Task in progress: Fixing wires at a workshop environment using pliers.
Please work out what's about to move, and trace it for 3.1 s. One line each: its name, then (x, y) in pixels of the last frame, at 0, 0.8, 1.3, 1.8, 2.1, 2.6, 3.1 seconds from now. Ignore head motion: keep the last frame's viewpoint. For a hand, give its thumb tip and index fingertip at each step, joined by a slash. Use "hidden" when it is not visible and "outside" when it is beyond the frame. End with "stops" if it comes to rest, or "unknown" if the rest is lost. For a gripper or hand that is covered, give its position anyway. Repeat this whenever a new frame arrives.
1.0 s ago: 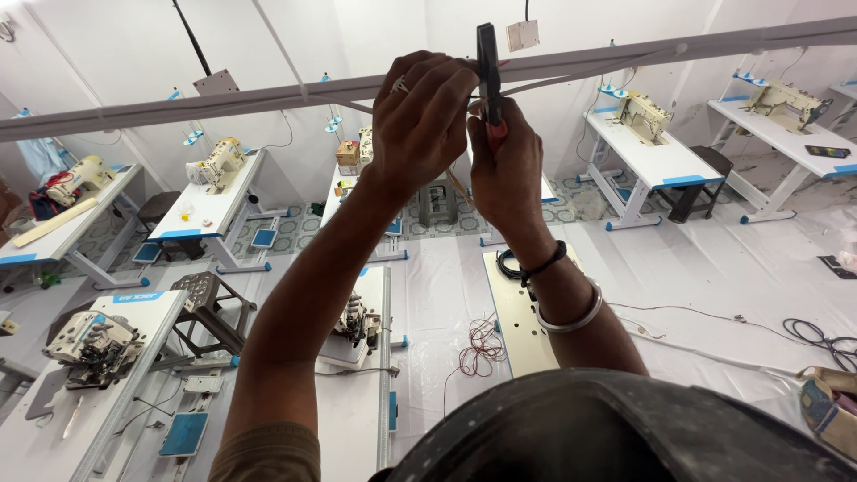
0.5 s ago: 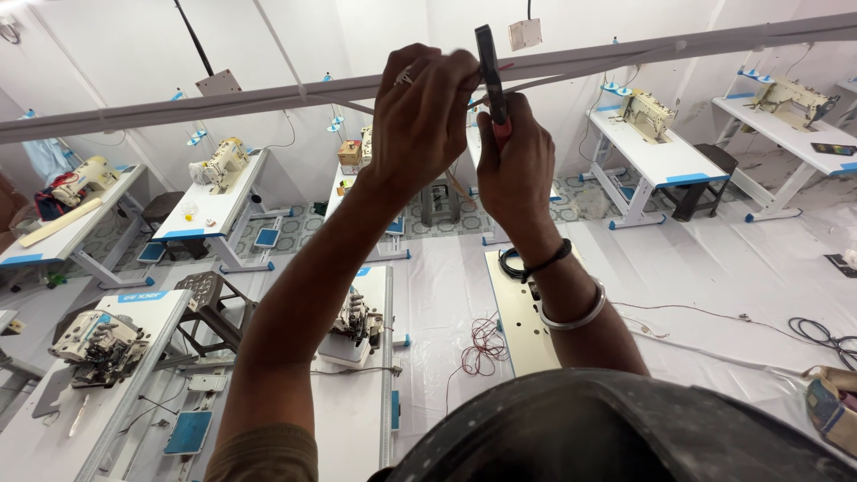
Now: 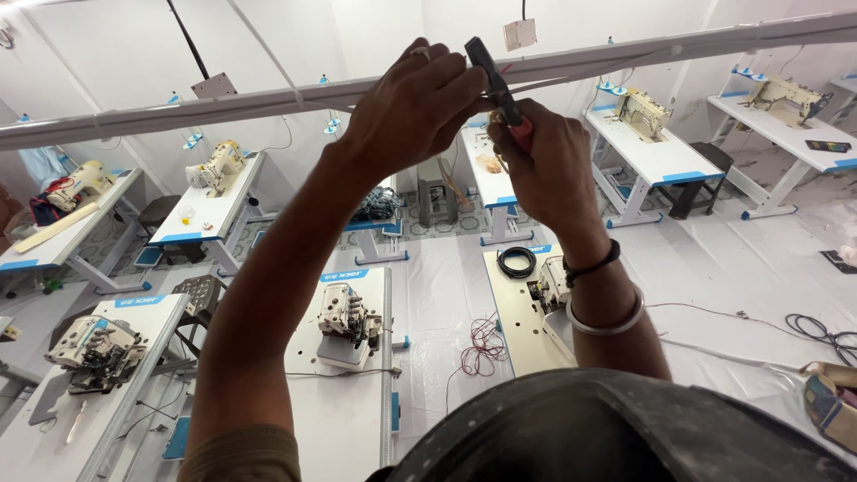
thin red wire: (491, 75) (493, 77) (489, 81) (485, 85) (483, 78) (480, 85) (480, 95)
left hand: (488, 103)/(476, 86) (479, 104)/(479, 94) (476, 102)/(477, 92) (473, 104)/(472, 95) (480, 99)/(473, 87) (474, 93)/(471, 82) (486, 118)/(459, 106)
right hand: (494, 124)/(505, 129) (486, 130)/(487, 133) (478, 126)/(479, 130) (473, 128)/(467, 131) (469, 127)/(463, 131) (483, 125)/(488, 122) (476, 135)/(474, 143)

